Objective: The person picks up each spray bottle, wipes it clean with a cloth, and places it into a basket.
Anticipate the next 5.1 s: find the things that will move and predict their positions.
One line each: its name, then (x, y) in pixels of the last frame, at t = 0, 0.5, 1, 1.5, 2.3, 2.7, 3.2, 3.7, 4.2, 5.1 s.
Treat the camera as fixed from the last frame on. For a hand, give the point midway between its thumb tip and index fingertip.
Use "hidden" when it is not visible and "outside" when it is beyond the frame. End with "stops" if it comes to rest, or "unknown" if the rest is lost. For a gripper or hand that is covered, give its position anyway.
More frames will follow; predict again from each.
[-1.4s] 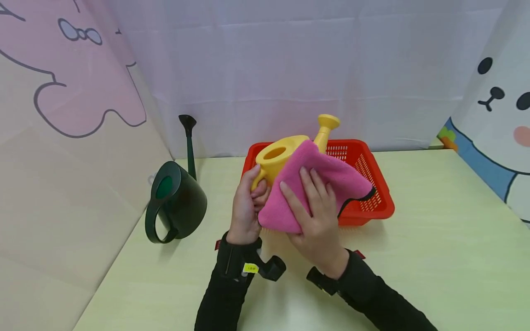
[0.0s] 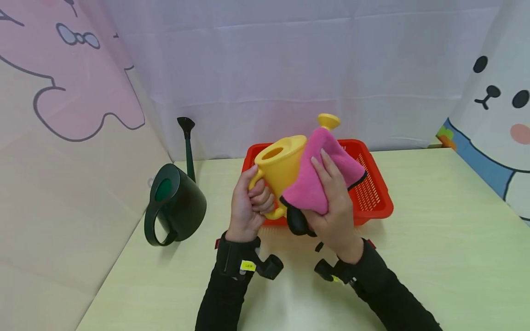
yellow watering can: (287, 171) (284, 166) (280, 165) (283, 170) (286, 171) (284, 167) (278, 159) (287, 174) (282, 166) (282, 169)
pink cloth with black trim: (320, 177) (317, 179) (313, 180) (318, 180) (319, 176) (317, 176) (310, 184) (323, 176) (317, 176) (318, 176)
right hand: (304, 179) (295, 188) (289, 192) (302, 184) (308, 176) (297, 183) (278, 201) (313, 174) (293, 188) (308, 178)

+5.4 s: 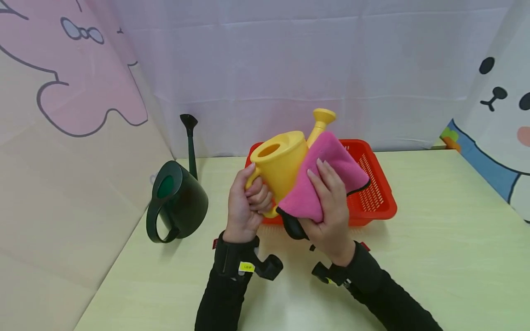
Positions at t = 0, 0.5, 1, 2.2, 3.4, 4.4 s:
right hand: (301, 189) (295, 193) (312, 181) (311, 177) (309, 177) (303, 184)

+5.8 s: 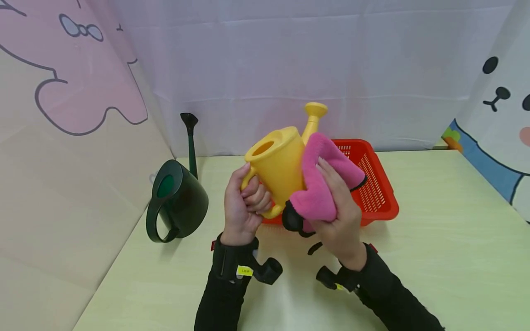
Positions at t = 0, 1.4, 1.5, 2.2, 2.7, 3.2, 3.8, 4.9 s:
pink cloth with black trim: (320, 180) (324, 180) (327, 180) (308, 191) (325, 181) (311, 186) (322, 180) (325, 181)
right hand: (308, 186) (315, 184) (322, 181) (287, 207) (317, 181) (293, 201) (310, 182) (321, 171)

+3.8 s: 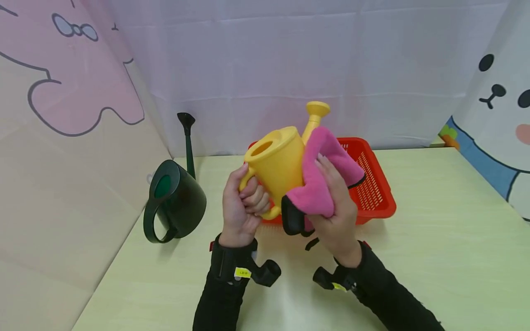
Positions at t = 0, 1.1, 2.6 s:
right hand: (307, 181) (318, 170) (317, 171)

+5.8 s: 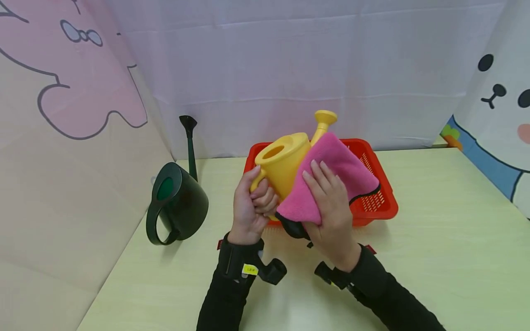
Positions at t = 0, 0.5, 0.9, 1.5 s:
yellow watering can: (287, 166) (286, 168) (295, 175) (288, 158)
right hand: (300, 190) (298, 190) (327, 165) (284, 204)

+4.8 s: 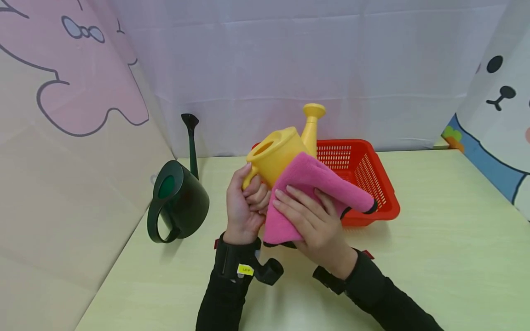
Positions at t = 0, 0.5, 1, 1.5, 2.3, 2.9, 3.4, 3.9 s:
yellow watering can: (281, 159) (287, 170) (280, 168) (278, 160) (288, 170) (280, 165) (293, 170) hidden
pink cloth with black trim: (310, 195) (332, 184) (324, 186) (311, 193) (329, 184) (326, 186) (347, 188) hidden
left hand: (247, 180) (248, 181) (243, 181) (242, 180) (247, 181) (243, 178) (259, 178) unknown
right hand: (276, 213) (324, 176) (299, 198) (276, 214) (324, 170) (295, 199) (368, 168) unknown

